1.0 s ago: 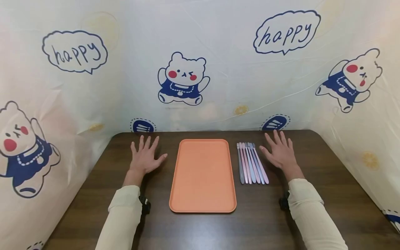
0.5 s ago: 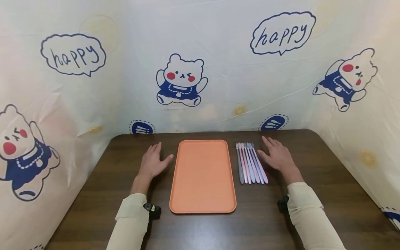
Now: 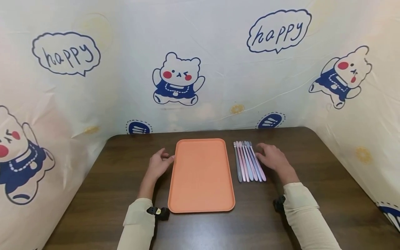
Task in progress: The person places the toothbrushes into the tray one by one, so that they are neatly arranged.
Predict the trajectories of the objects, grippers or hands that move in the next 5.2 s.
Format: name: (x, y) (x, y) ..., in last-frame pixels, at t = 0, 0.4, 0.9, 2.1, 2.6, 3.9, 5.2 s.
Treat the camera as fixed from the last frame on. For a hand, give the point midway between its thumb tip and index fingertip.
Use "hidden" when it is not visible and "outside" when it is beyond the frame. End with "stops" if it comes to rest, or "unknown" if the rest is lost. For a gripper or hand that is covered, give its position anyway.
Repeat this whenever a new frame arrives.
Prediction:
pale pink toothbrush: (258, 162) (258, 162) (258, 161) (258, 161) (259, 161) (251, 159) (237, 161)
left hand: (163, 152) (167, 161) stops
right hand: (251, 151) (251, 156) (251, 158) (251, 159) (253, 158) (246, 154) (231, 157)

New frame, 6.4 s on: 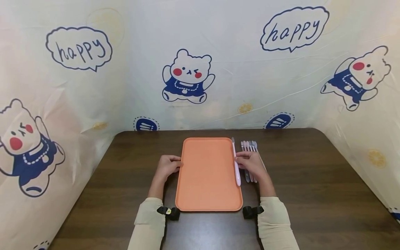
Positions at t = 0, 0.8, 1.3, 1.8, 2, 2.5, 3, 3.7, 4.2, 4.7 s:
pale pink toothbrush: (236, 161) (233, 162) (228, 162) (224, 162) (221, 162) (214, 163) (206, 164) (197, 165) (193, 166) (192, 166)
right hand: (229, 157) (226, 157) (222, 158) (218, 157) (215, 157) (208, 158) (200, 160) (190, 161) (186, 162) (185, 163)

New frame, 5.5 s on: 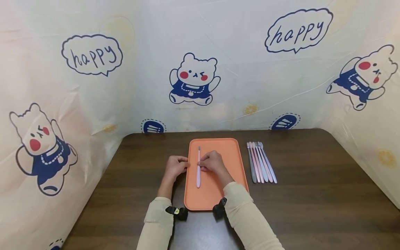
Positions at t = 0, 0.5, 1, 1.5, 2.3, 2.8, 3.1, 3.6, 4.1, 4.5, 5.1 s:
right hand: (193, 164) (199, 160) (206, 155) (214, 155) (222, 156) (231, 154) (237, 155) (249, 155) (259, 154) (262, 156) (264, 163)

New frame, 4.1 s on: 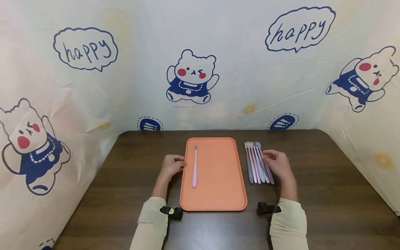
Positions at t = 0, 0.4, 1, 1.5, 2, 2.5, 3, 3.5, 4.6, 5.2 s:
lavender-blue toothbrush: (266, 163) (266, 163) (266, 163) (266, 163) (266, 163) (267, 163) (268, 163) (270, 161) (267, 156) (262, 155)
right hand: (257, 155) (260, 156) (262, 163) (263, 165) (263, 166) (263, 166) (263, 165) (265, 163) (262, 160) (257, 159)

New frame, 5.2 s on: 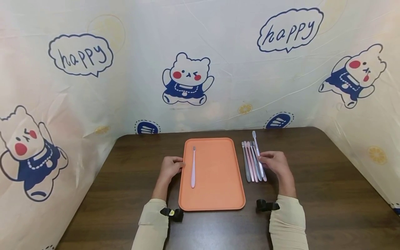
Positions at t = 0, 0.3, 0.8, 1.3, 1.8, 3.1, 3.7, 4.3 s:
lavender-blue toothbrush: (258, 153) (256, 153) (255, 152) (249, 151) (246, 150) (233, 150) (229, 151) (224, 152)
right hand: (254, 158) (251, 157) (249, 154) (244, 154) (241, 153) (229, 153) (224, 154) (220, 155)

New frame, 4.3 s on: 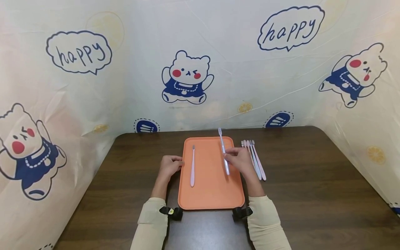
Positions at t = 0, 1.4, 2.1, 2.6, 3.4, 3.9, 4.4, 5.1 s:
lavender-blue toothbrush: (224, 151) (215, 157) (209, 160) (207, 162) (203, 163) (203, 164) stops
right hand: (220, 154) (210, 160) (204, 163) (202, 164) (198, 165) (196, 166) stops

